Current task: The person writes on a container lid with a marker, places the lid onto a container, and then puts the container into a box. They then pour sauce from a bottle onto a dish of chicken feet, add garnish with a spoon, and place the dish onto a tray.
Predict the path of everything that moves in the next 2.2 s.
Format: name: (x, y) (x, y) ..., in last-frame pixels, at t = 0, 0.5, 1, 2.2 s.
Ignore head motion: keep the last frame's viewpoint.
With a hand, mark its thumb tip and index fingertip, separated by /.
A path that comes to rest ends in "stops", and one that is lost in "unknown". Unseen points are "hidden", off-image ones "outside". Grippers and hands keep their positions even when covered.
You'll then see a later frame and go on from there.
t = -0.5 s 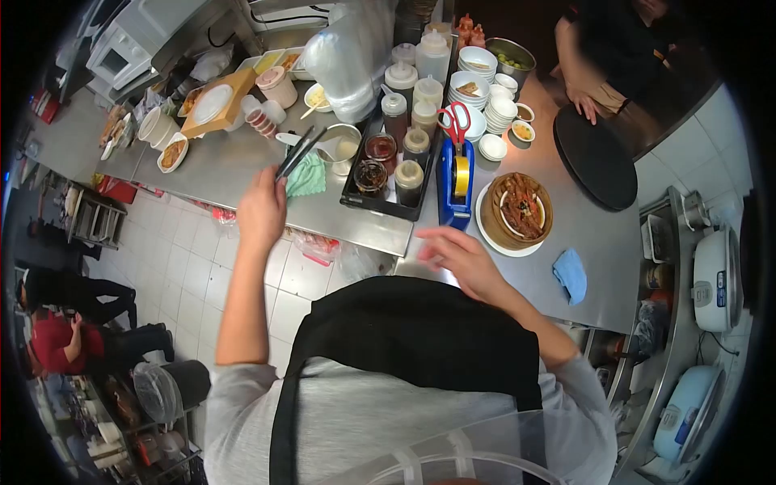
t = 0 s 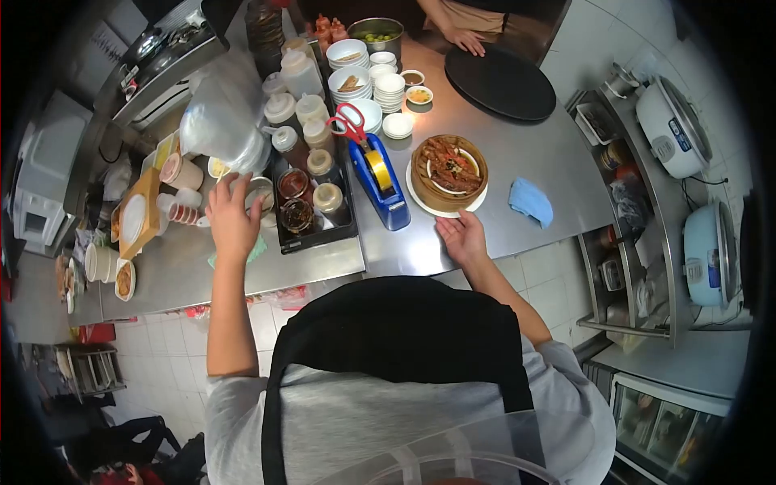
bamboo steamer of chicken feet on white plate: (449, 173) (463, 141) (466, 133) (494, 92)
left hand: (259, 202)/(252, 177) (293, 259)/(279, 242) (451, 190)/(464, 179) (466, 93)/(460, 100)
right hand: (462, 211)/(452, 212) (514, 151)/(503, 154) (512, 105)/(495, 109) (519, 78)/(503, 78)

